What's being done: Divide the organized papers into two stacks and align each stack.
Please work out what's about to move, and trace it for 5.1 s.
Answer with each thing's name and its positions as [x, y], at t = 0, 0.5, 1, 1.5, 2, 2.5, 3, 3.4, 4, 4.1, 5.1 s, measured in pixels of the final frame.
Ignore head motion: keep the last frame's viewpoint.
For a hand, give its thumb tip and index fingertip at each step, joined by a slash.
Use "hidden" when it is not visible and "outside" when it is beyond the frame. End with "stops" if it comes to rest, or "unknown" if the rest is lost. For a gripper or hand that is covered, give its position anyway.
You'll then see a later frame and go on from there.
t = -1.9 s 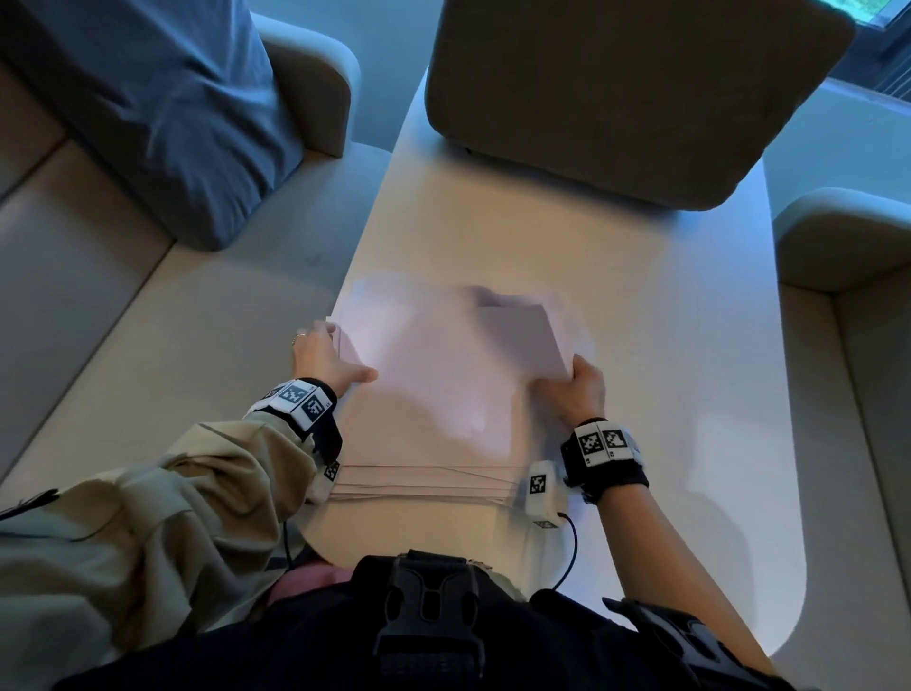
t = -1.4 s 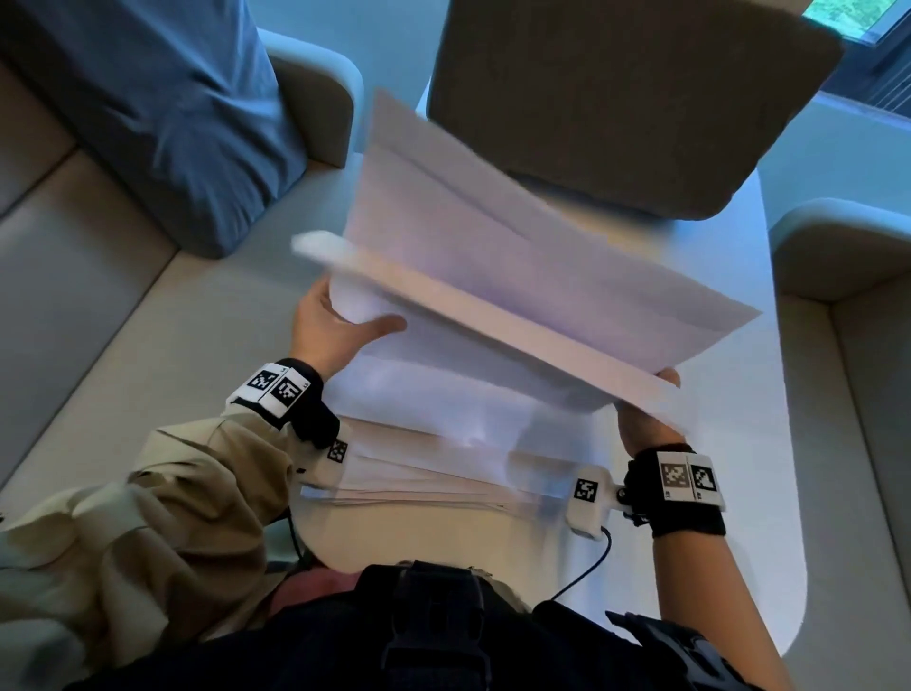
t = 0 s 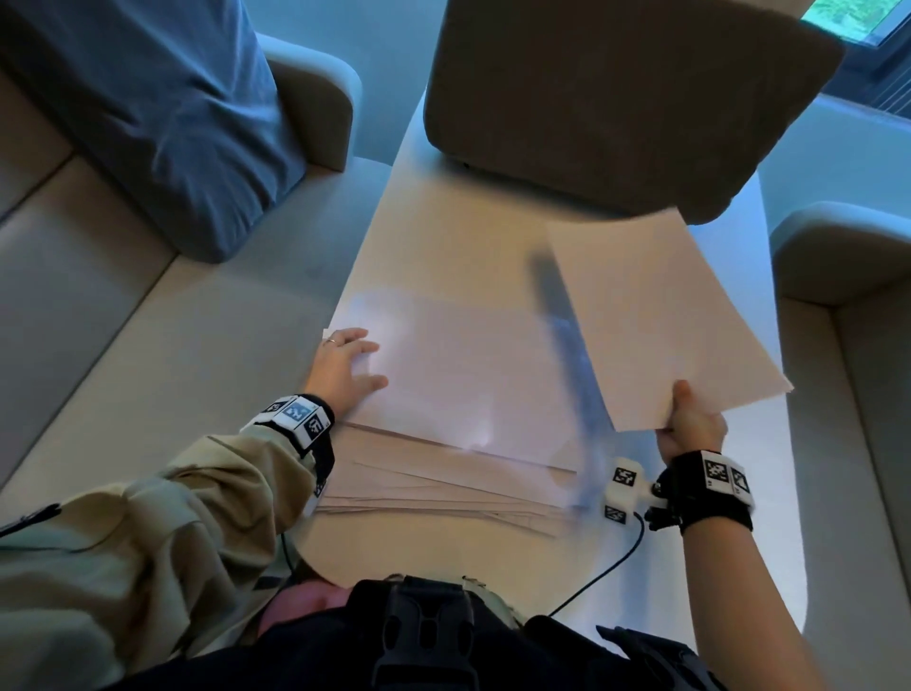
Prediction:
bundle of white paper sheets: [658, 322] [698, 370] [691, 373] [703, 379] [703, 379] [703, 379] [703, 379] [703, 379] [703, 379] [703, 379] hidden
bundle of white paper sheets: [458, 376] [458, 376] [458, 376] [458, 376] [444, 370] [495, 340] [493, 345] [489, 322] [718, 319] [724, 339] [692, 365]
left hand: [384, 381]/[376, 352] [383, 380]/[378, 355] [385, 379]/[353, 337] [380, 376]/[348, 347] [378, 379]/[374, 357] [403, 335]/[379, 299] [411, 321]/[390, 295] [407, 333]/[387, 326] [388, 372]/[390, 352] stops
right hand: [678, 382]/[679, 387] [703, 421]/[686, 447] [688, 428]/[702, 448] [559, 405]/[580, 400] [529, 395]/[547, 336] [591, 370]/[592, 360] [582, 364]/[607, 342] [568, 369]/[585, 354] [693, 391]/[692, 401] [694, 401]/[685, 410] [676, 419]/[665, 424]

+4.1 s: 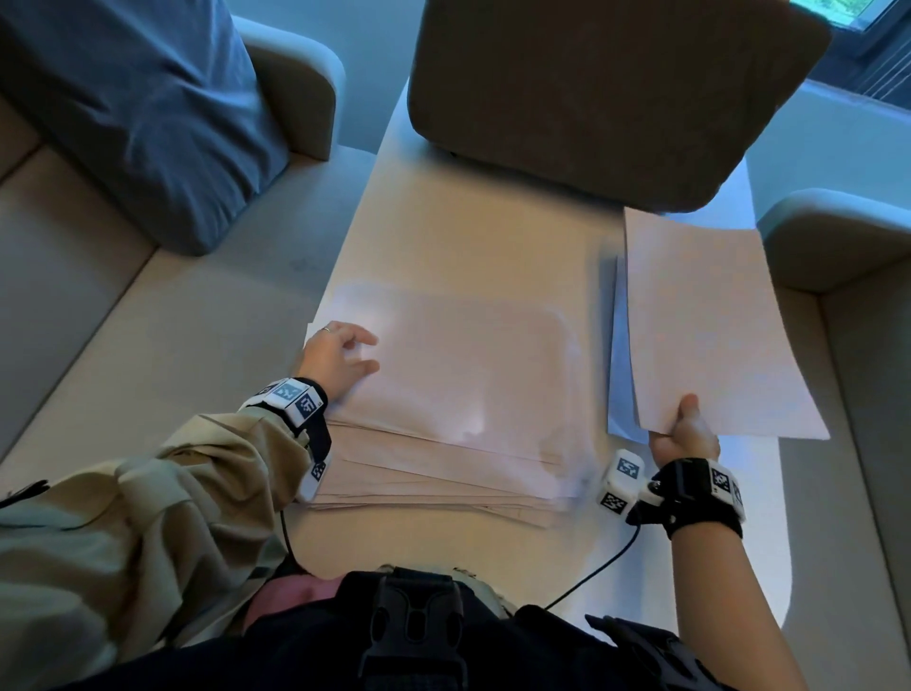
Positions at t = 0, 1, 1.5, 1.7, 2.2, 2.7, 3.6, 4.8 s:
bundle of white paper sheets: [712, 328] [682, 354] [689, 363] [693, 364] [741, 384] [759, 389] [791, 399] [791, 399]
left hand: [375, 365]/[376, 346] [376, 365]/[375, 347] [373, 369]/[385, 359] [451, 385]/[470, 377] [610, 423]/[600, 396] [623, 435]/[609, 405] [530, 476]/[523, 413] [525, 467]/[531, 415]
right hand: [682, 390]/[673, 399] [664, 408]/[654, 413] [726, 460]/[730, 469] [738, 462]/[735, 461] [757, 456]/[744, 443] [755, 451]/[738, 441] [624, 460]/[609, 451] [567, 437]/[558, 429]

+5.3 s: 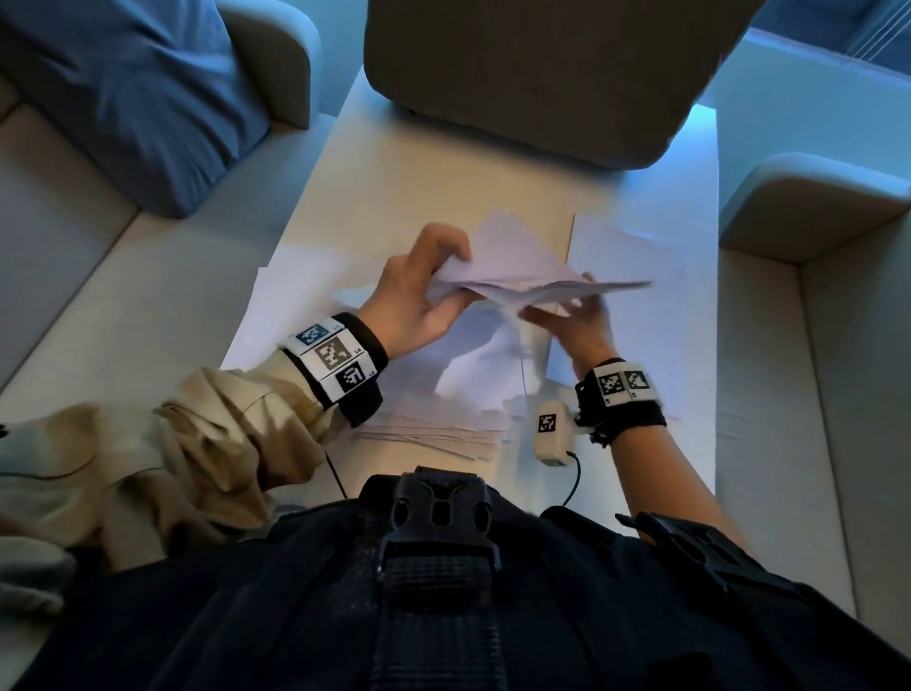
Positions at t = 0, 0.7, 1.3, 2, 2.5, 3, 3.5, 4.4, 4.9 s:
bundle of white paper sheets: [505, 274] [460, 248] [446, 240] [449, 228] [461, 234] [481, 245] [664, 278] [647, 306] [641, 307]
left hand: [473, 288]/[460, 251] [418, 176]/[369, 124] [399, 105]/[382, 99] [409, 165]/[358, 107] [426, 198]/[391, 174] [416, 228]/[407, 221] [410, 364]/[412, 339] [407, 367]/[412, 343] [438, 371]/[446, 348]
right hand: [516, 309]/[571, 278] [527, 224]/[559, 194] [517, 190]/[545, 182] [540, 162]/[588, 119] [522, 206]/[546, 189] [550, 310]/[543, 319] [685, 334]/[690, 345] [672, 351]/[685, 361] [670, 374]/[685, 378]

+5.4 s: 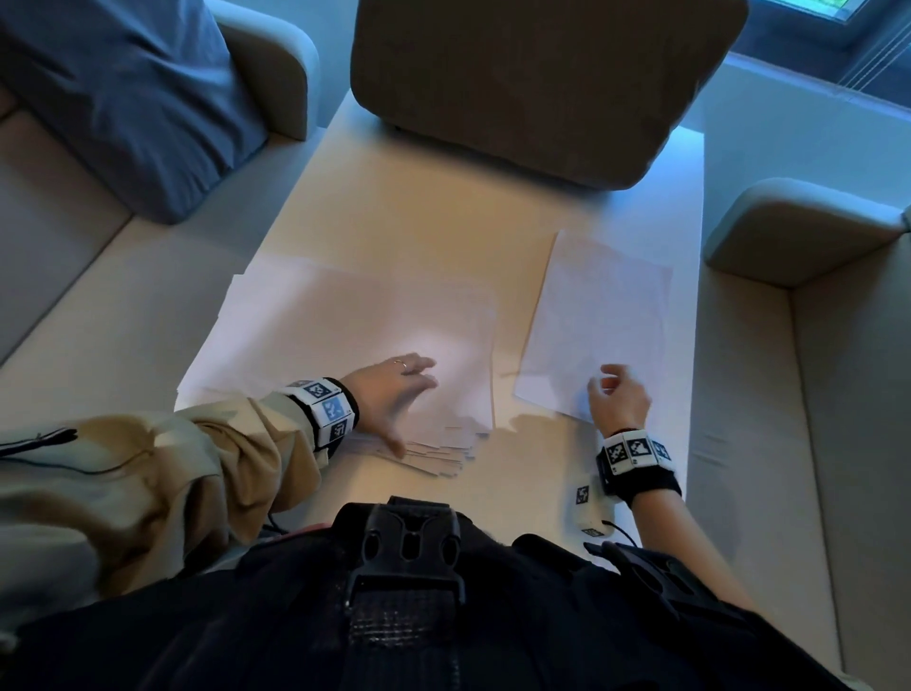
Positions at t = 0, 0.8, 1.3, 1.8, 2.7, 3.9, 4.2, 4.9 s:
bundle of white paper sheets: [356, 346] [351, 345] [346, 345] [434, 246] [420, 235] [484, 250] [443, 281] [405, 286]
left hand: [411, 451]/[435, 377] [415, 430]/[438, 390] [407, 417]/[423, 389] [402, 241]/[409, 229] [355, 169]/[324, 117] [356, 269]/[338, 236] [327, 278]/[306, 249] [308, 241]/[249, 152]
right hand: [595, 378]/[600, 371] [464, 391]/[463, 391] [465, 372]/[468, 366] [513, 328]/[545, 316] [481, 242]/[520, 207] [609, 271]/[634, 253] [537, 312]/[559, 303] [516, 283]/[574, 229]

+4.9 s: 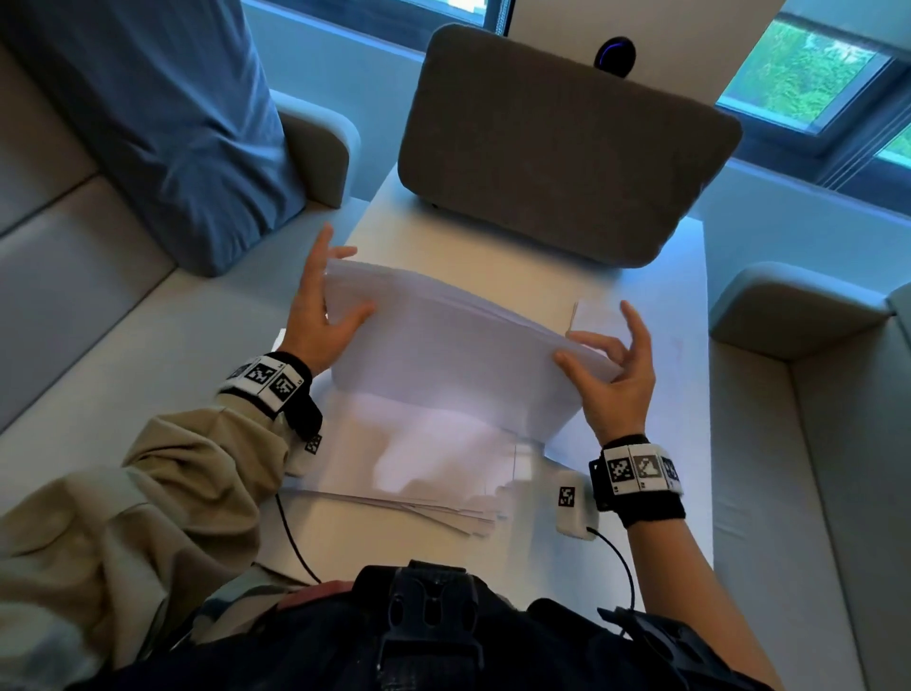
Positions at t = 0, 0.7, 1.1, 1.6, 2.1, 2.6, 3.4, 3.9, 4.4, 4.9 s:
bundle of white paper sheets: [455, 349] [446, 349] [448, 306] [455, 325] [448, 322] [447, 325] [622, 378] [631, 398] stops
left hand: [372, 306]/[335, 232] [374, 299]/[367, 258] [407, 308]/[399, 276] [433, 312]/[404, 282] [424, 270]/[396, 252] [411, 343]/[386, 325] [558, 408]/[543, 393] [566, 424]/[552, 418] [551, 418]/[544, 406] [478, 389]/[485, 376]
right hand: [560, 352]/[613, 308] [518, 359]/[537, 338] [519, 298]/[515, 288] [503, 312]/[528, 286] [502, 281]/[527, 271] [474, 354]/[501, 332] [681, 413]/[674, 424] [681, 429]/[674, 440] [681, 442]/[676, 442] [597, 441]/[589, 430]

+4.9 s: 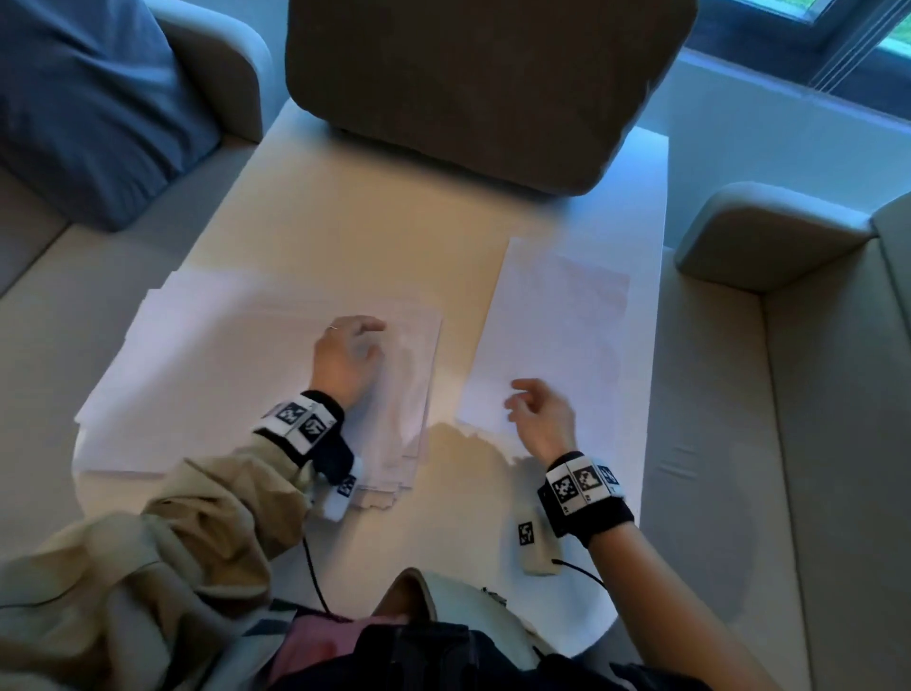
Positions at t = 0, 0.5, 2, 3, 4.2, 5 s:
bundle of white paper sheets: [263, 373] [281, 384] [273, 321] [240, 320] [156, 214] [200, 287]
left hand: [373, 348]/[383, 333] [193, 368]/[150, 361] [177, 325]/[152, 284] [179, 270]/[133, 256] [85, 170]/[40, 134] [94, 188]/[32, 168]
right hand: [516, 399]/[509, 386] [388, 387]/[408, 401] [350, 369]/[358, 358] [326, 301]/[410, 236] [248, 195]/[247, 173] [288, 329]/[301, 306]

